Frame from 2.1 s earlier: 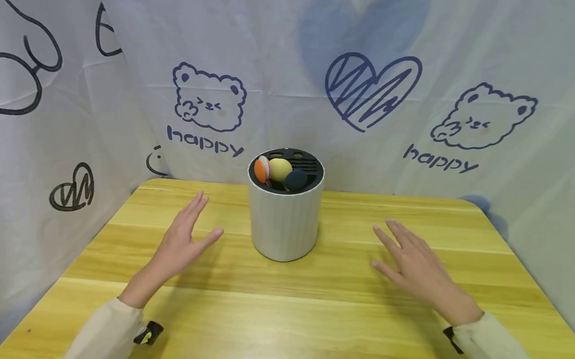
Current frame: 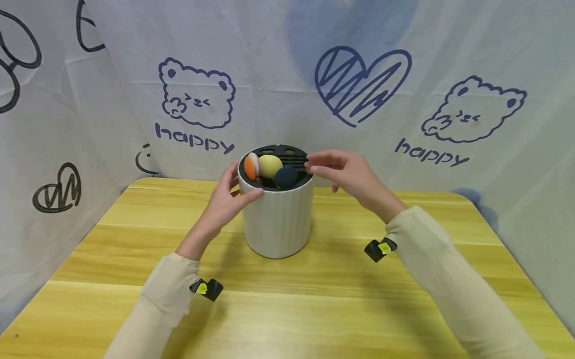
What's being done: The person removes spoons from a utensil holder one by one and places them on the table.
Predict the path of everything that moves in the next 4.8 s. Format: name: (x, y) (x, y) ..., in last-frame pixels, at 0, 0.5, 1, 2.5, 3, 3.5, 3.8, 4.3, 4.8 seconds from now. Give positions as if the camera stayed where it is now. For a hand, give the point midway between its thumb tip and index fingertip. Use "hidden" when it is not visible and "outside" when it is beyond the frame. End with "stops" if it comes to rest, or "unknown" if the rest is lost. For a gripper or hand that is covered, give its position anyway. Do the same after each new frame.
dark blue plastic spoon: (286, 177) (286, 177) (282, 178) (290, 155) (301, 134) (307, 118) (316, 102) (322, 123) (328, 148)
right hand: (307, 166) (292, 167) (287, 176) (293, 153) (304, 134) (308, 115) (318, 99) (323, 116) (326, 142)

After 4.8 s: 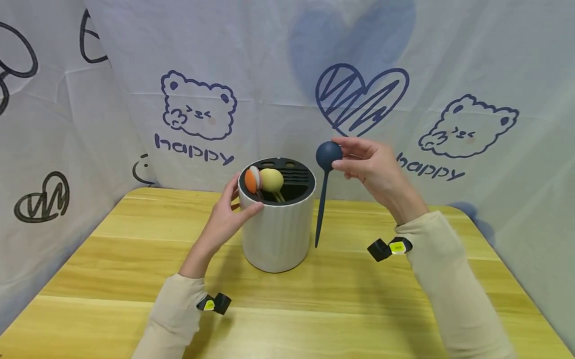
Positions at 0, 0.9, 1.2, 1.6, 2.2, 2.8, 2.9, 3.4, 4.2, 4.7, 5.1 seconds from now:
dark blue plastic spoon: (329, 161) (331, 200) (329, 211) (330, 220) (327, 233) (328, 232) (328, 232) (328, 241) (326, 247) stops
right hand: (327, 155) (328, 192) (328, 203) (329, 213) (327, 223) (328, 223) (328, 224) (326, 232) stops

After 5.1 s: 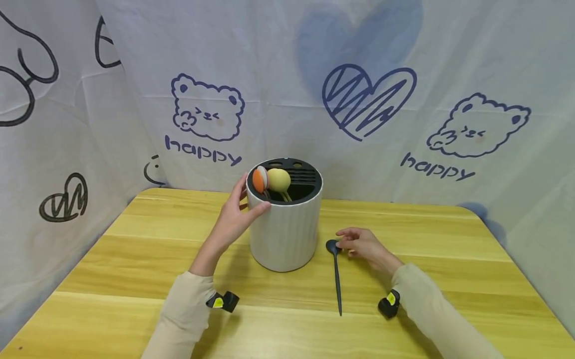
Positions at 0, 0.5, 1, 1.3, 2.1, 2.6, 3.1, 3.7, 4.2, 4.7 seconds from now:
right hand: (333, 236) (333, 226) (333, 206) (327, 189) (303, 176) (289, 173) (277, 181) (280, 180) (283, 175) (286, 172)

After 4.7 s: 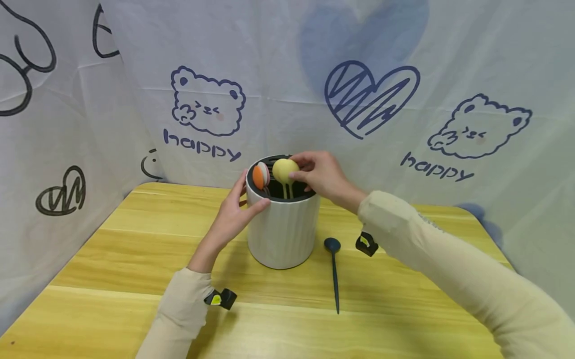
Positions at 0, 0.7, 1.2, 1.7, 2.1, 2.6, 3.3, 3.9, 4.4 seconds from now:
yellow plastic spoon: (287, 172) (295, 170) (305, 165) (311, 153) (315, 136) (322, 106) (328, 118) (315, 173) (323, 188)
right hand: (287, 169) (293, 167) (301, 163) (308, 151) (313, 134) (319, 105) (325, 115) (312, 168) (319, 182)

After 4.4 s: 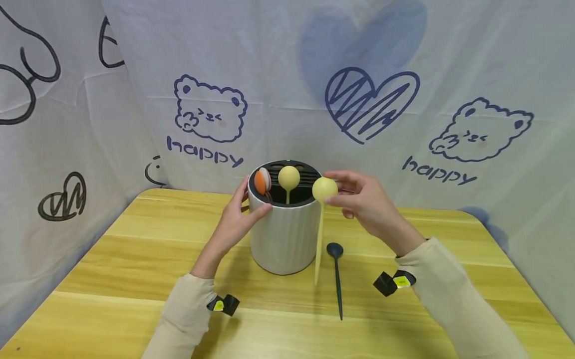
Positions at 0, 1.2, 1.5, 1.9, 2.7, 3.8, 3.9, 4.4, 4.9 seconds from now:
yellow plastic spoon: (324, 193) (348, 233) (352, 237) (355, 245) (354, 246) (353, 250) stops
right hand: (321, 188) (342, 224) (347, 229) (349, 237) (350, 238) (347, 242) (346, 242) (347, 237) (338, 219)

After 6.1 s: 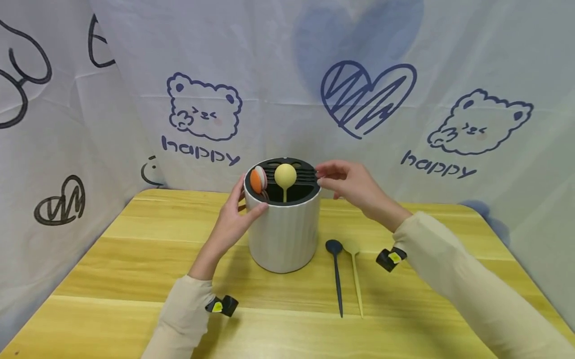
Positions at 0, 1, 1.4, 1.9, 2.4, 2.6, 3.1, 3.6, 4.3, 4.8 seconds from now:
yellow plastic spoon: (286, 177) (286, 177) (286, 177) (285, 177) (286, 178) (289, 176) (290, 173) (291, 168) (301, 156) (312, 134)
right hand: (314, 176) (289, 164) (287, 162) (286, 174) (288, 176) (289, 174) (289, 171) (292, 165) (301, 152) (313, 132)

